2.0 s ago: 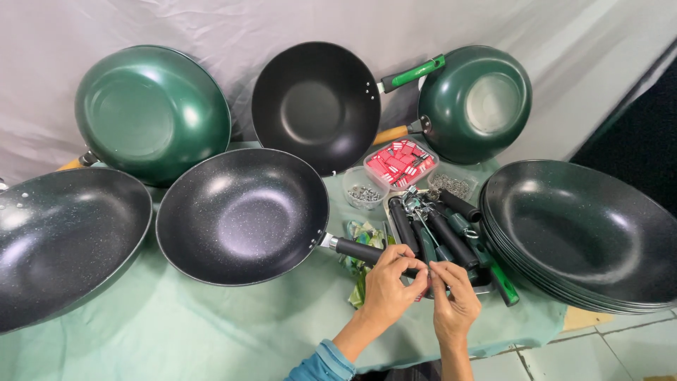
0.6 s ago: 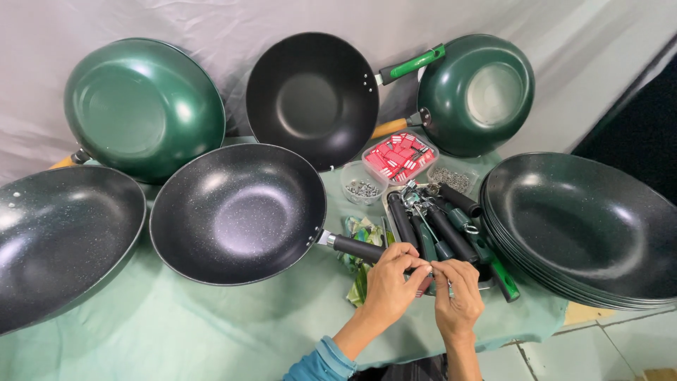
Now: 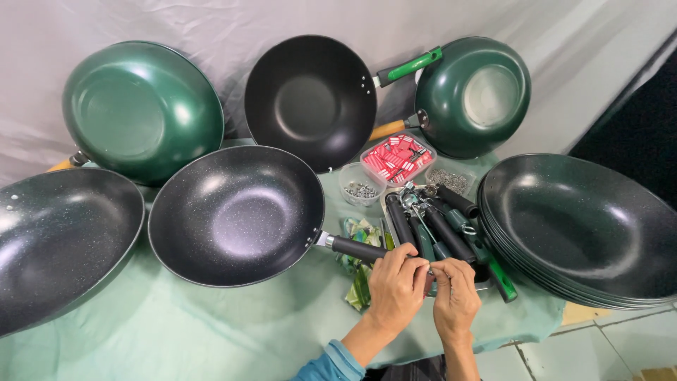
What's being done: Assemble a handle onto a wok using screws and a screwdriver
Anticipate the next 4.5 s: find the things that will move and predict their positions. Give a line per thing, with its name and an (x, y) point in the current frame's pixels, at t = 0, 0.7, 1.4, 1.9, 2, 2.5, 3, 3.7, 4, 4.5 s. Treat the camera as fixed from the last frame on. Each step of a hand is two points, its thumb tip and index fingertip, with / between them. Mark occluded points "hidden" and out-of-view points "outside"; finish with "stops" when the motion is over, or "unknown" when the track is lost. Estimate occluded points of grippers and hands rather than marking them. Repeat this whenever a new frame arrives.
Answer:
green patterned cloth: (359, 254) (359, 254) (346, 253) (338, 285) (343, 282) (341, 289) (434, 289) (332, 259) (308, 261) (315, 284)
red and white striped tag: (428, 284) (407, 284) stops
left hand: (425, 265)/(422, 261) (386, 255)/(386, 248) (320, 254)/(326, 248) (324, 243)/(331, 240) (323, 243)/(331, 241) (342, 262)/(368, 277) (376, 253)/(390, 261) (321, 254)/(334, 250) (319, 248)/(330, 246) (318, 249)/(328, 245)
right hand: (436, 272)/(435, 267) (441, 269)/(442, 260) (362, 269)/(359, 259) (369, 291)/(357, 268) (374, 282)/(364, 261) (380, 306)/(378, 291) (473, 305)/(498, 282) (391, 264)/(392, 232) (326, 253)/(323, 227) (360, 259)/(356, 240)

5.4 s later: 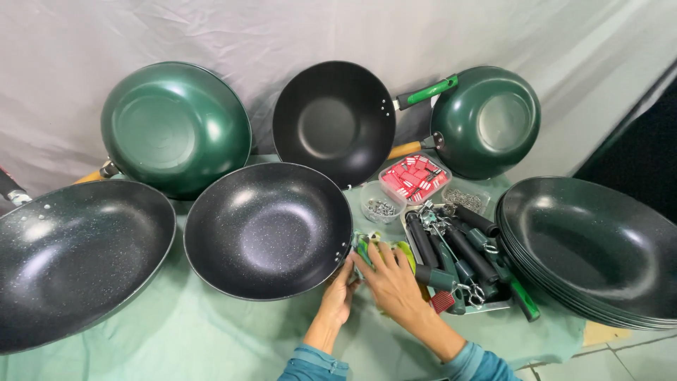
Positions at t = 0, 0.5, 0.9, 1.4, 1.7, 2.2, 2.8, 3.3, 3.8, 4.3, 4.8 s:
green patterned cloth: (385, 259) (415, 284) (432, 286) (378, 260) (412, 271) (404, 284) (378, 258) (404, 274) (418, 293) (377, 259) (389, 274)
right hand: (368, 276)/(355, 249) (401, 278)/(391, 251) (414, 272)/(399, 258) (372, 264)/(356, 238) (415, 279)/(393, 249) (387, 280)/(374, 247) (368, 272)/(354, 244) (393, 278)/(387, 251) (405, 283)/(394, 257) (374, 273)/(364, 243) (380, 279)/(374, 248)

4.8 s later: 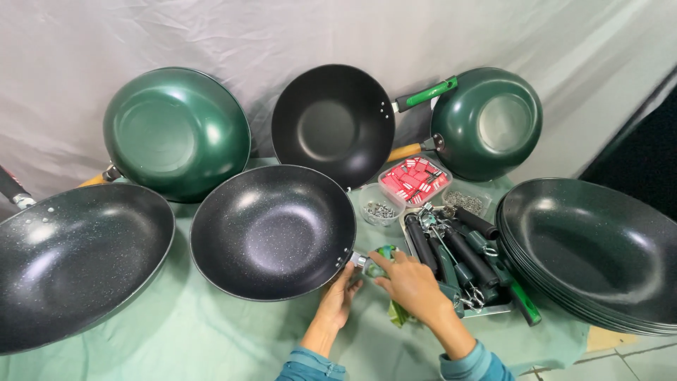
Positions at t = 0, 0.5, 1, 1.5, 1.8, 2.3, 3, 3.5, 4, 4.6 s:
green patterned cloth: (388, 277) (399, 274) (365, 260) (359, 255) (396, 296) (374, 273) (403, 294) (415, 297) (371, 263) (396, 290)
left hand: (350, 267)/(352, 261) (352, 269)/(352, 261) (349, 268)/(352, 262) (347, 267)/(360, 267) stops
right hand: (379, 282)/(373, 251) (401, 291)/(384, 263) (370, 279)/(352, 256) (363, 276)/(347, 250) (384, 294)/(372, 260) (368, 281)/(359, 248) (393, 294)/(387, 256) (412, 304)/(396, 274) (366, 280)/(349, 254) (387, 288)/(396, 282)

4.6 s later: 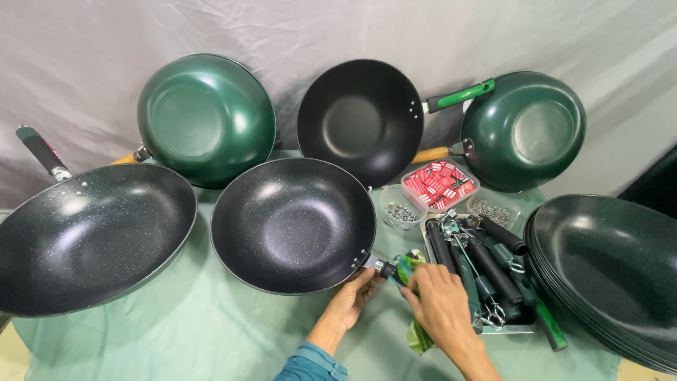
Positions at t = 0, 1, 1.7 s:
green patterned cloth: (413, 294) (398, 295) (406, 300)
right hand: (403, 291)/(414, 286) (386, 280)/(388, 254) (396, 286)/(396, 259)

